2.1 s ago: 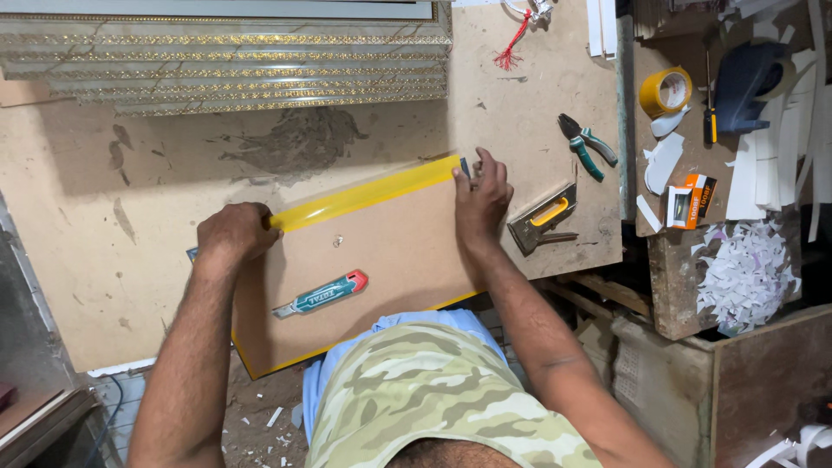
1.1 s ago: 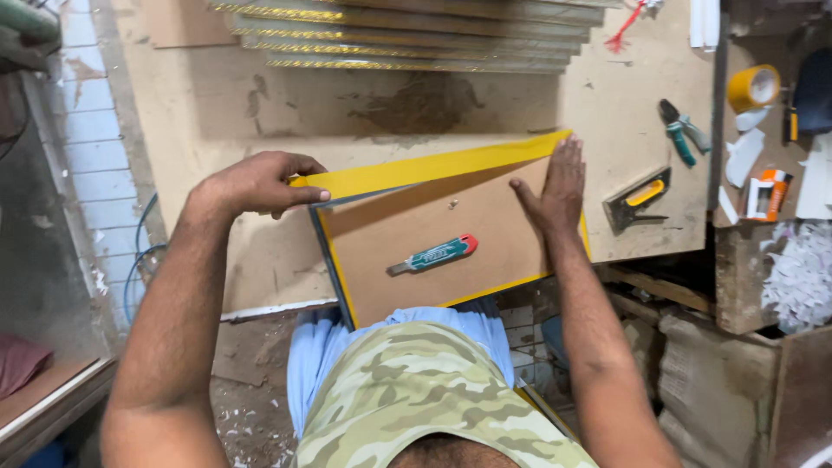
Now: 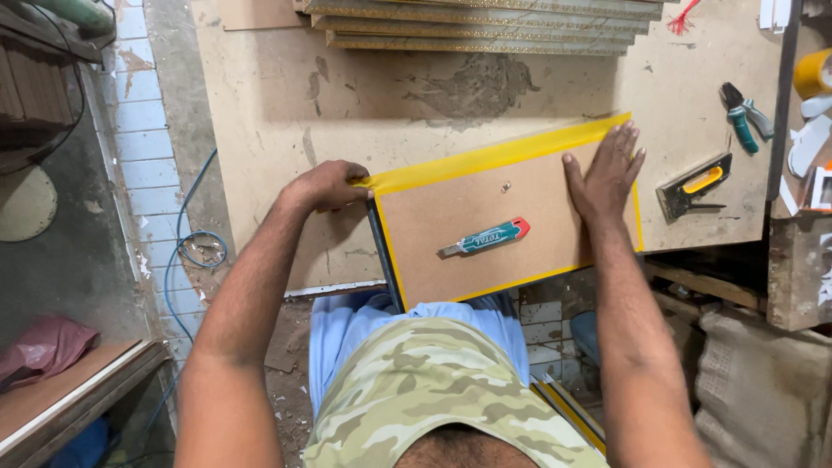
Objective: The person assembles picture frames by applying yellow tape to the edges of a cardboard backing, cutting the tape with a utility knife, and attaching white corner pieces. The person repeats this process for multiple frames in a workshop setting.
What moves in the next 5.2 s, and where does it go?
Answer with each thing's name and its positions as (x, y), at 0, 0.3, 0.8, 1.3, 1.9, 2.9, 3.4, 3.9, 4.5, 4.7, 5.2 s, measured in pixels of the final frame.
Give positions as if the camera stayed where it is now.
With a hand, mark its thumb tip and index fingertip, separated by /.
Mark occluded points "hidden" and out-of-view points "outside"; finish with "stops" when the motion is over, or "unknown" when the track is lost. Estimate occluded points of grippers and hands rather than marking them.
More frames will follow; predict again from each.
picture frame with yellow-taped backing: (504, 218) (508, 221) (492, 227) (492, 227) (492, 227) (492, 232) (495, 238) (501, 230) (490, 217) (496, 208) (425, 233)
yellow tape roll: (354, 185) (351, 190) (346, 192) (344, 193) (343, 190) (269, 188) stops
teal and red utility knife: (487, 238) (487, 238) (455, 254) (373, 238) (368, 237) (435, 261) (435, 261) (435, 261) (435, 261) (433, 244) (584, 159)
left hand: (369, 196)/(365, 179) (376, 195)/(371, 181) (370, 201)/(364, 185) (369, 201)/(365, 182) (368, 199)/(364, 180) (385, 214)/(384, 198) (371, 209)/(365, 197) (373, 202)/(369, 191) (368, 175)/(361, 166) (362, 163)/(356, 157) (373, 232)/(349, 205)
right hand: (557, 160)/(614, 125) (383, 236)/(428, 177) (455, 274)/(455, 241) (382, 225)/(395, 218) (373, 228)/(388, 232) (404, 224)/(397, 200) (585, 160)/(589, 151) (444, 195)/(438, 184) (527, 129)/(538, 122) (441, 222)/(446, 196) (539, 163)/(552, 139)

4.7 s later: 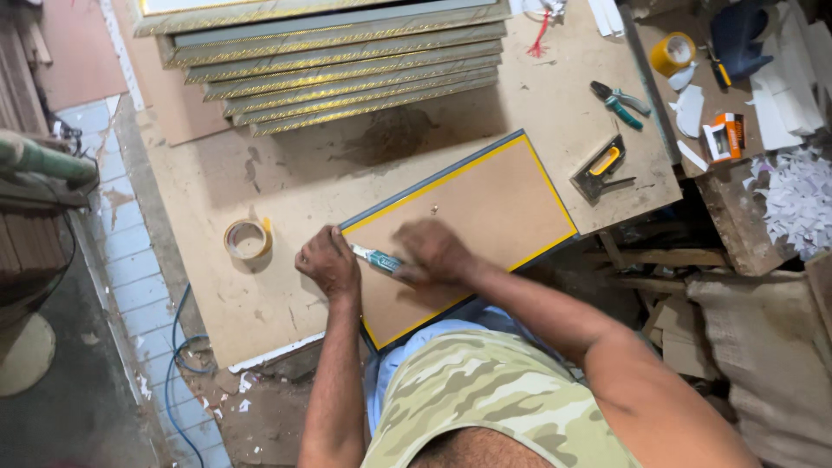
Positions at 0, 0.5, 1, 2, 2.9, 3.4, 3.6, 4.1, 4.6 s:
picture frame with yellow-taped backing: (452, 237) (394, 269) (350, 264) (411, 221) (421, 227) (423, 270) (417, 282) (389, 280) (378, 281)
teal and red utility knife: (385, 261) (471, 167) (558, 133) stops
metal staple gun with yellow grip: (599, 168) (599, 168) (599, 168) (599, 168) (599, 168) (599, 168) (599, 168) (599, 168) (571, 198)
white paper corner piece: hidden hidden (620, 111) (521, 140) (541, 145) (557, 213) (542, 233) (499, 220) (497, 226)
left hand: (336, 232)/(332, 229) (356, 282)/(330, 264) (380, 318)/(371, 288) (521, 158)/(505, 131) (537, 161)/(533, 137) (458, 282)/(432, 245) (439, 319)/(427, 289) (489, 279)/(470, 232) (498, 240)/(490, 228)
right hand: (407, 257)/(401, 234) (474, 192)/(473, 171) (609, 137)/(613, 127) (539, 147)/(543, 138) (542, 151)/(553, 133) (563, 227)/(569, 203) (552, 234)/(554, 223) (516, 234)/(508, 230) (567, 234)/(566, 197)

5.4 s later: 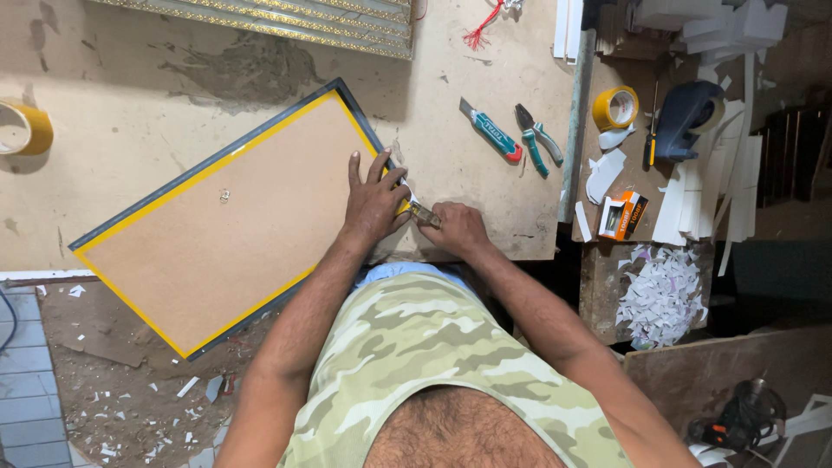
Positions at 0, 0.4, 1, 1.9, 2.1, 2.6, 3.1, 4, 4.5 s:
picture frame with yellow-taped backing: (241, 218) (254, 242) (234, 282) (208, 346) (205, 326) (183, 348) outside outside outside
metal staple gun with yellow grip: (426, 216) (441, 234) (455, 263) stops
white paper corner piece: (408, 192) (410, 215) hidden hidden hidden hidden hidden hidden hidden
white paper corner piece: hidden hidden hidden (553, 179) (563, 208) (577, 198) (537, 158) (303, 311) (396, 427)
left hand: (407, 215)/(403, 198) (360, 227)/(332, 190) (143, 412)/(129, 404) (270, 299)/(225, 283) (194, 346)/(137, 344) (165, 378)/(91, 397) (268, 374)/(213, 400) (300, 384)/(260, 397) (391, 456)/(360, 455)
right hand: (421, 226)/(437, 223) (431, 233)/(457, 230) (377, 255)/(358, 224) (541, 207)/(547, 199) (558, 224)/(556, 220) (565, 214)/(568, 205) (557, 171)/(563, 177) (347, 274)/(368, 240) (388, 459)/(388, 404)

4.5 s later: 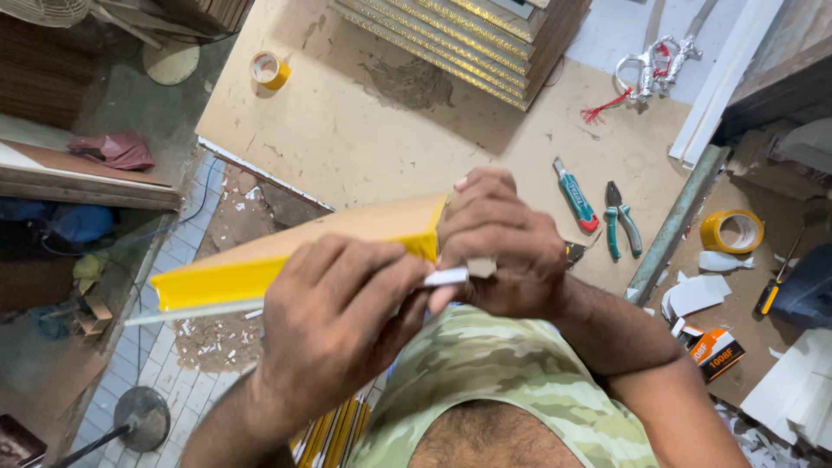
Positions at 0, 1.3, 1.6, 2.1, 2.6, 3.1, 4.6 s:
picture frame with yellow-taped backing: (306, 260) (339, 172) (334, 167) (333, 158) (337, 165) (344, 168) (357, 149)
metal staple gun with yellow grip: (573, 254) (573, 254) (524, 225) (497, 228) (488, 230) (586, 241) (586, 241)
white paper corner piece: (446, 276) (454, 219) (451, 218) (448, 217) (449, 217) (455, 218) hidden
left hand: (431, 298)/(416, 266) (450, 236)/(447, 217) (448, 231)/(440, 217) (451, 225)/(446, 212) (450, 231)/(445, 214) (327, 212)/(296, 210) (484, 198)/(485, 182)
right hand: (426, 304)/(447, 259) (470, 237)/(456, 222) (494, 247)/(501, 220) (466, 237)/(484, 234) (457, 234)/(479, 236) (458, 243)/(462, 215) (662, 224)/(665, 224)

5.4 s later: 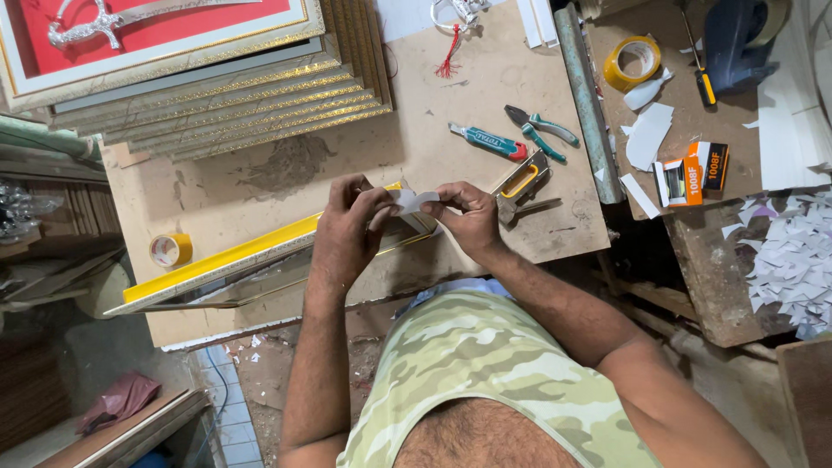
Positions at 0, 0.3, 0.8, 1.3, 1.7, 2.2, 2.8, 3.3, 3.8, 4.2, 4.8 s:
picture frame with yellow-taped backing: (266, 257) (270, 258) (267, 296) (315, 304) (316, 284) (315, 281) (312, 281) (311, 275) (309, 282) (308, 291) (287, 336)
metal staple gun with yellow grip: (523, 186) (523, 186) (523, 186) (523, 186) (523, 186) (523, 186) (462, 260) (455, 255) (477, 240) (497, 232) (497, 232)
white paper corner piece: hidden hidden hidden (398, 199) (361, 171) (364, 171) (365, 169) (367, 165) (359, 167) (349, 169) hidden
white paper corner piece: (416, 202) (412, 204) (424, 244) (438, 275) (433, 239) (440, 248) (441, 248) (439, 245) (434, 247) (424, 231) (392, 230)
left hand: (392, 210)/(384, 189) (397, 217)/(394, 200) (410, 264)/(400, 240) (348, 320)/(339, 305) (390, 297)/(389, 263) (438, 263)/(431, 245) (437, 263)/(430, 245) (437, 260)/(432, 244) (348, 273)/(315, 256) (249, 371)/(220, 371) (212, 360)/(195, 365)
right hand: (429, 208)/(436, 197) (429, 208)/(443, 192) (421, 259)/(429, 240) (453, 276)/(448, 267) (448, 257)/(442, 253) (467, 251)/(456, 237) (466, 267)/(479, 259) (455, 264)/(470, 260) (473, 253)/(488, 232) (418, 273)/(395, 251) (443, 222)/(436, 200)

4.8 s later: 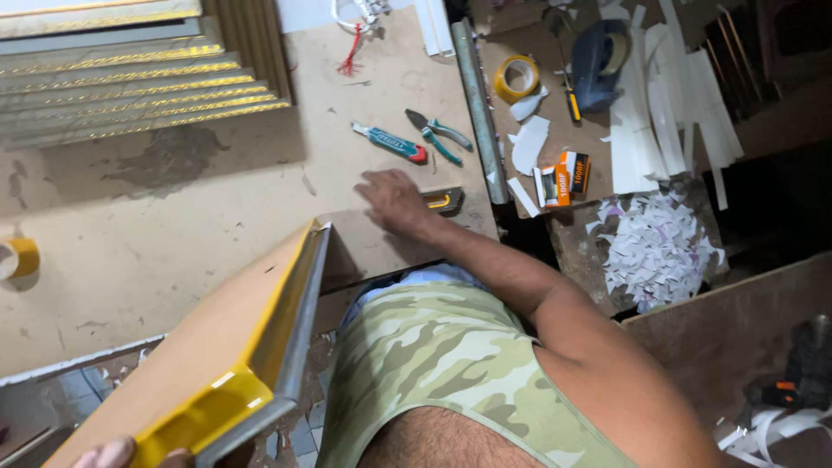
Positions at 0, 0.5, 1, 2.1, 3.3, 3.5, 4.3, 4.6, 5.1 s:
picture frame with yellow-taped backing: (214, 364) (178, 314) (134, 367) (152, 360) (243, 310) (222, 275) (224, 271) (230, 268) (233, 265)
metal staple gun with yellow grip: (441, 203) (441, 203) (441, 203) (441, 203) (441, 203) (441, 203) (385, 216) (368, 222) (359, 230)
white paper corner piece: hidden hidden hidden hidden (133, 235) (108, 208) hidden hidden hidden
white paper corner piece: (324, 226) (323, 228) outside outside (312, 442) (329, 359) (329, 337) (336, 335) (337, 331)
white paper corner piece: hidden (514, 144) (531, 174) (271, 238) (367, 295) (351, 248) (343, 231) stops
left hand: (117, 413)/(94, 425) (142, 358)/(101, 366) (242, 296)/(194, 286) (252, 283)/(208, 277) (343, 354)/(322, 321) (345, 282)/(332, 255) (355, 241)/(338, 236) stops
right hand: (377, 211)/(367, 189) (510, 169)/(511, 165) (531, 152)/(534, 154) (304, 226)/(321, 190) (386, 286)/(376, 287) (370, 249)/(362, 248) (406, 230)/(402, 202) (387, 222)/(397, 206) (374, 234)/(388, 216)

